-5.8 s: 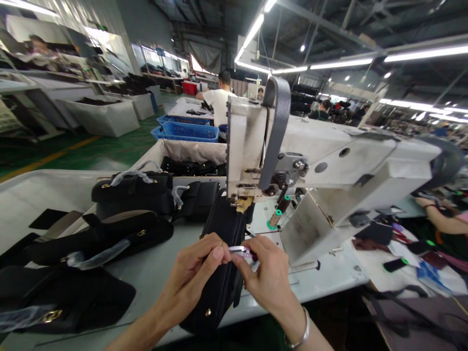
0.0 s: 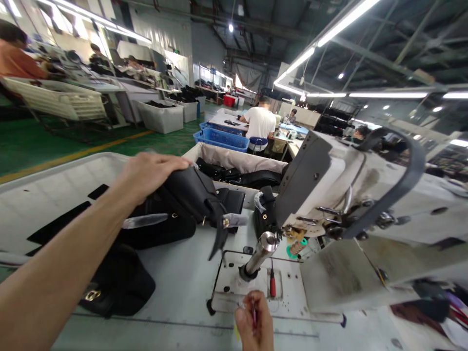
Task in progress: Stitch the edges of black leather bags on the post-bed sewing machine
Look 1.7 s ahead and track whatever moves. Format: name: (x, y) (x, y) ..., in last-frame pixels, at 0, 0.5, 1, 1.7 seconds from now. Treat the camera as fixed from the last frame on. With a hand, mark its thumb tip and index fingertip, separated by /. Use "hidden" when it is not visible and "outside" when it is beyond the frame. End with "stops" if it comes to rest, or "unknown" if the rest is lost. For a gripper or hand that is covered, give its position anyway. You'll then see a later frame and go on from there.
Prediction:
black leather bag with wrapped handle: (110, 281) (110, 281) (110, 281) outside
small metal thread snips: (254, 314) hidden hidden (219, 316)

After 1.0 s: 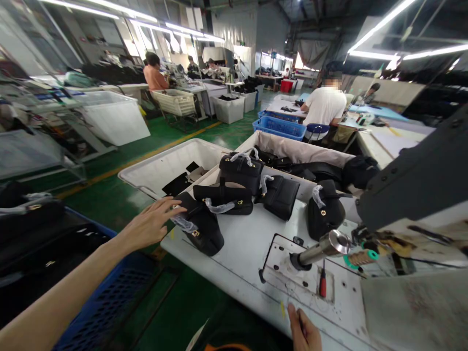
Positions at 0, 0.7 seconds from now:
black leather bag with wrapped handle: (199, 224) (248, 303)
left hand: (167, 223)/(184, 213) (246, 305)/(241, 303)
right hand: (287, 305)/(293, 330) (268, 288)/(273, 280)

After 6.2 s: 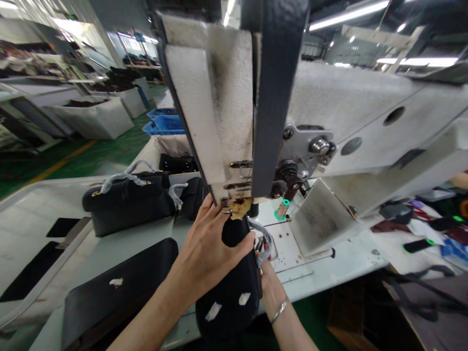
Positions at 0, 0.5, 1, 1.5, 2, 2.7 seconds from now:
small metal thread snips: hidden hidden (293, 234) (256, 225) (264, 219) (260, 223)

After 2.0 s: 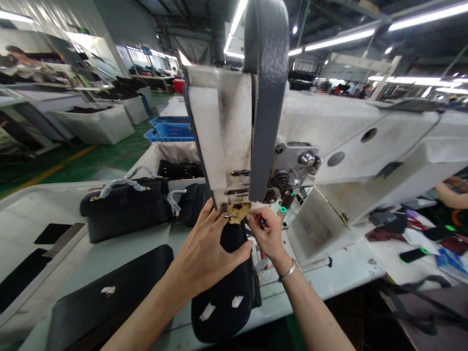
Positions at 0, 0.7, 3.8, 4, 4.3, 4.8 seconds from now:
black leather bag with wrapped handle: (223, 276) (220, 277) (225, 237) stops
left hand: (244, 237)/(244, 210) (241, 235)/(243, 213) (243, 236)/(233, 218) (243, 232)/(233, 219) (241, 227)/(233, 216) (240, 234)/(233, 214)

